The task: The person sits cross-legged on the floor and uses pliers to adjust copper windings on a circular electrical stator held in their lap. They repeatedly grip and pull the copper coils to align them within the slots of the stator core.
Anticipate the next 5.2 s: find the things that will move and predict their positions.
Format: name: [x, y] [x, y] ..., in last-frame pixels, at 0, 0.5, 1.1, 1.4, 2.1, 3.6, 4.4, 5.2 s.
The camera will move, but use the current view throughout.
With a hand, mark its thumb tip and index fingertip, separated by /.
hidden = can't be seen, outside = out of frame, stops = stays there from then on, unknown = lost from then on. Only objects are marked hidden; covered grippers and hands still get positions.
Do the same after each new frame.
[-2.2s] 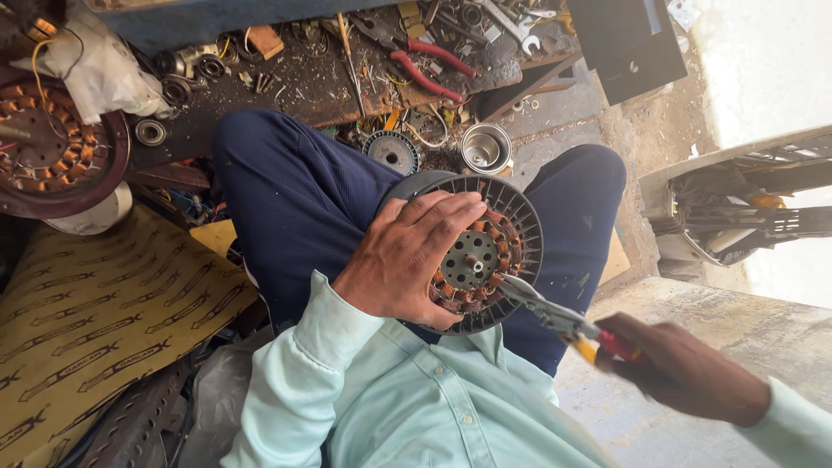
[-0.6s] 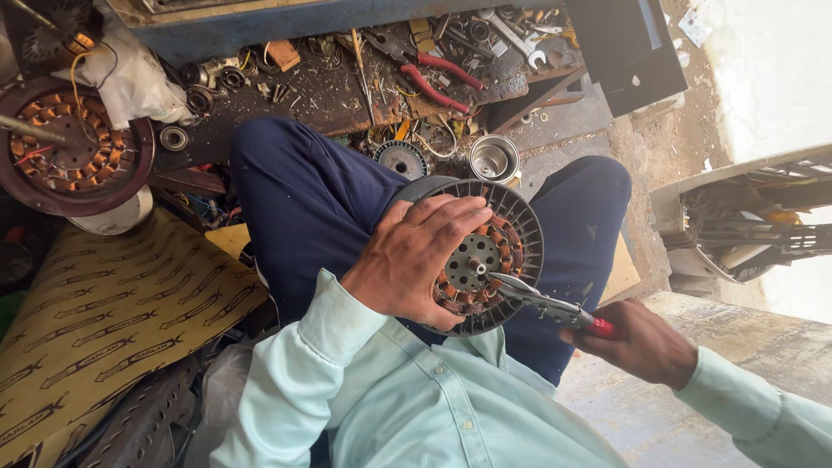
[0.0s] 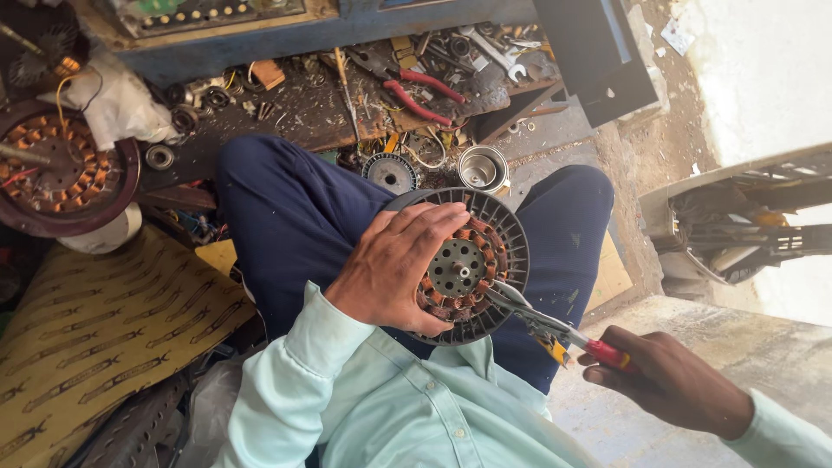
copper-wound stator on black ribbed spool: [459, 268] [452, 270] [458, 279] [459, 281] [447, 285] [471, 273] [455, 245] [457, 247]
metal snips with red and yellow handles: [553, 329] [546, 327] [528, 327] [523, 330] [535, 332] [559, 310] [518, 320] [517, 335]
left hand: [448, 324]/[462, 214] [452, 326]/[464, 219] [441, 334]/[476, 226] [434, 334]/[474, 233] [474, 336]/[428, 229] [476, 220]/[430, 188] [473, 223]/[448, 181] [465, 229]/[470, 189]
right hand: [589, 375]/[595, 360] [563, 363]/[582, 353] [541, 365]/[571, 362] [533, 371]/[564, 377] [555, 366]/[584, 357] [586, 344]/[593, 326] [553, 354]/[567, 364] [576, 397]/[556, 356]

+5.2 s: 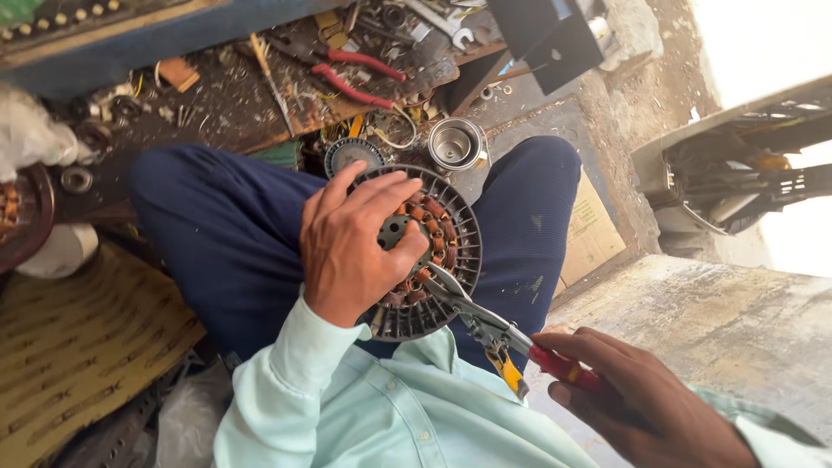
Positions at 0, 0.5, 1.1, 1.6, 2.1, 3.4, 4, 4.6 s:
copper-wound stator on black ribbed spool: [407, 247] [411, 251] [410, 274] [407, 271] [410, 270] [406, 272] [381, 271] [386, 251]
metal snips with red and yellow handles: [491, 329] [495, 320] [498, 336] [490, 336] [506, 347] [521, 318] [482, 344] [470, 335]
left hand: [413, 226]/[413, 181] [411, 229]/[409, 182] [439, 215]/[379, 161] [446, 213]/[378, 197] [439, 207]/[378, 201] [439, 209]/[379, 199] [423, 231]/[380, 153] [422, 295]/[399, 213]
right hand: [556, 392]/[536, 347] [535, 374]/[539, 333] [503, 378]/[540, 380] [491, 365]/[510, 363] [512, 392]/[540, 376] [580, 343]/[566, 312] [516, 390]/[520, 381] [502, 371]/[508, 363]

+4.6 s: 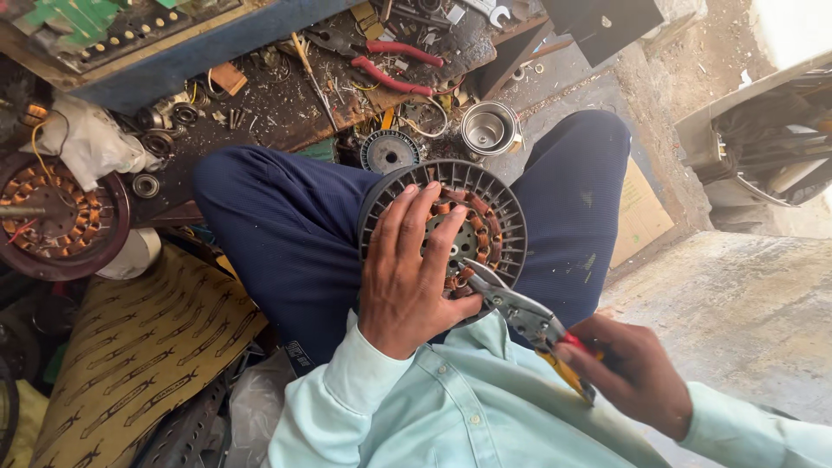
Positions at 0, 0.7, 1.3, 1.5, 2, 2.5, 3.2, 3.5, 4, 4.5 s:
copper-wound stator on black ribbed spool: [447, 243] [449, 254] [464, 245] [462, 232] [449, 247] [453, 237] [445, 236] [451, 243] [446, 236] [445, 228]
metal snips with red and yellow handles: [529, 319] [521, 328] [534, 308] [534, 301] [529, 296] [536, 296] [549, 293] [566, 275] [541, 284] [563, 268]
left hand: [483, 283]/[459, 206] [479, 292]/[456, 213] [509, 292]/[467, 212] [490, 282]/[461, 204] [487, 283]/[451, 214] [494, 274]/[450, 218] [489, 281]/[489, 210] [492, 283]/[488, 225] [491, 276]/[483, 217] [470, 254]/[451, 257]
right hand: [565, 352]/[569, 343] [526, 369]/[560, 390] [556, 355]/[573, 343] [559, 352]/[568, 319] [577, 336]/[572, 304] [543, 336]/[577, 348] [580, 331]/[592, 281] [607, 314]/[630, 293] [585, 317]/[601, 299] [615, 300]/[621, 278]

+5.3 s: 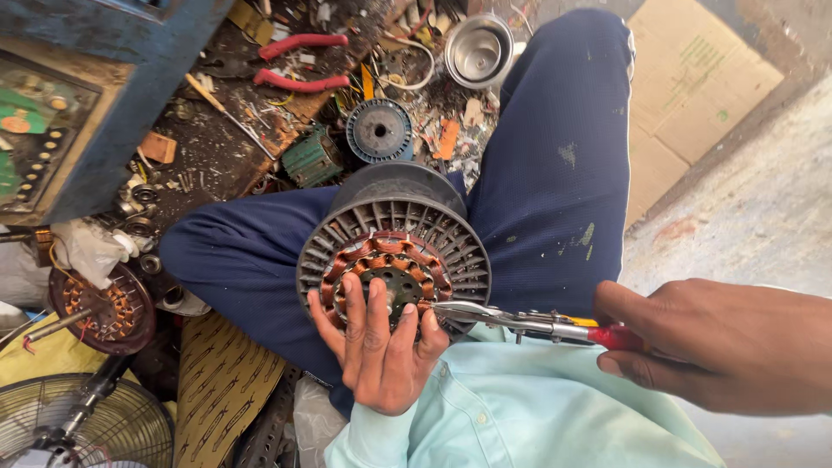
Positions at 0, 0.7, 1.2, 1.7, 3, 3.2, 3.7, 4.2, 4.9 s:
copper-wound stator on black ribbed spool: [391, 283] [386, 270] [386, 289] hidden [370, 239] [318, 266] [149, 238] [171, 168] [182, 166]
metal snips with red and yellow handles: [539, 326] [511, 315] [496, 328] [535, 329] [553, 204] [544, 214] [367, 165] [324, 136] [306, 174]
right hand: [605, 366]/[626, 338] [566, 357]/[586, 333] [547, 365]/[548, 339] [605, 362]/[572, 331] [642, 240]/[643, 214] [625, 251]/[626, 216] [446, 177]/[448, 165] [409, 150]/[407, 148] [369, 182]/[369, 147]

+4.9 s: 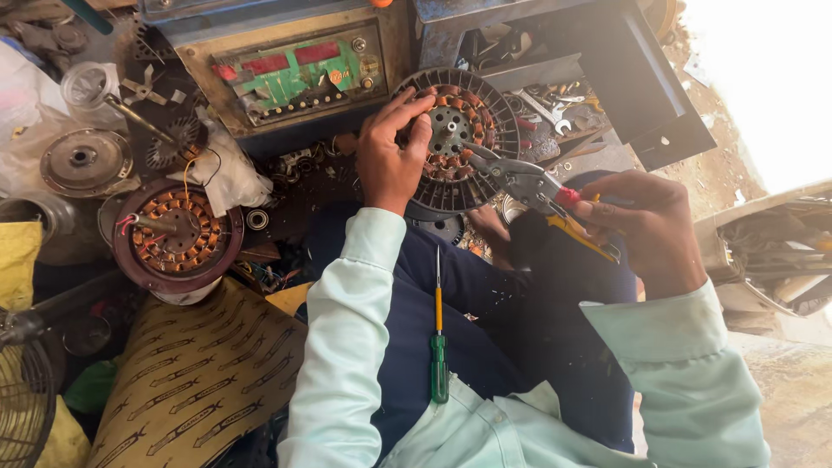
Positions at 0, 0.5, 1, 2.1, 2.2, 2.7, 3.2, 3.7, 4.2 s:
copper-wound stator on black ribbed spool: [449, 135] [453, 131] [455, 132] [460, 128] [460, 127] [459, 139] [460, 136] [462, 124] [468, 123]
metal snips with red and yellow handles: [529, 185] [531, 186] [534, 190] [505, 240] [506, 240] [519, 216] [522, 189] [497, 222] [520, 193]
left hand: [425, 115]/[430, 96] [426, 111]/[431, 95] [430, 115]/[435, 96] [478, 175]/[481, 117] [477, 176]/[481, 119] [473, 183]/[486, 112] [485, 96]/[458, 75] [483, 85]/[467, 67] [476, 95]/[480, 84]
right hand: [581, 205]/[584, 191] [583, 215]/[586, 204] [586, 219]/[587, 204] [500, 271]/[531, 300] [499, 273]/[529, 300] [570, 309]/[588, 287] [670, 340]/[625, 293] [597, 320]/[561, 321] [718, 236]/[649, 248]

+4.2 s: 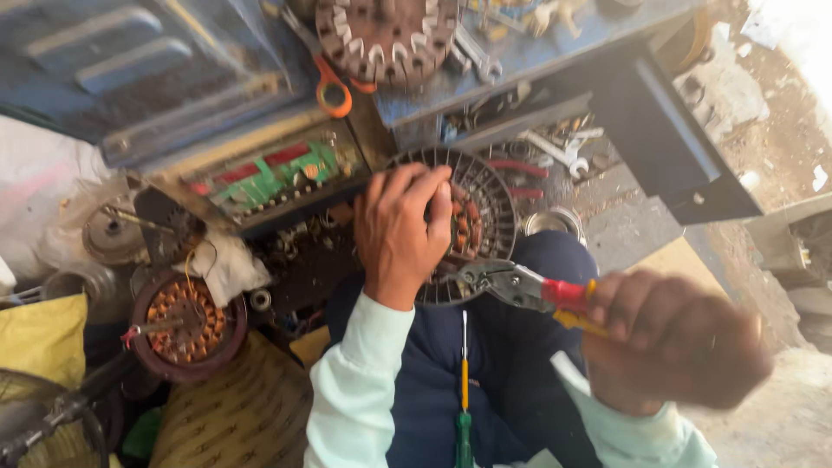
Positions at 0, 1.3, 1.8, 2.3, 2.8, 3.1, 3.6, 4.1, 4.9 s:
copper-wound stator on black ribbed spool: [439, 224] [435, 234] [427, 229] [429, 220] [433, 227] [424, 240] [444, 240] [438, 237] [441, 229]
metal snips with red and yellow handles: [512, 285] [492, 338] [500, 317] [509, 313] [512, 320] [496, 333] [512, 322] [514, 316] [514, 314]
left hand: [443, 192]/[446, 176] [450, 283]/[422, 260] [454, 279]/[435, 255] [462, 267]/[440, 247] [435, 298]/[442, 205] [434, 293]/[436, 195] [444, 299]/[460, 191] [448, 288]/[467, 199] [446, 282]/[467, 199]
right hand: [756, 344]/[669, 357] [542, 418]/[535, 382] [590, 374]/[561, 340] [565, 392]/[557, 346] [575, 376]/[557, 354] [569, 398]/[542, 379] [582, 383]/[557, 357] [581, 364]/[551, 344] [520, 352]/[542, 386]

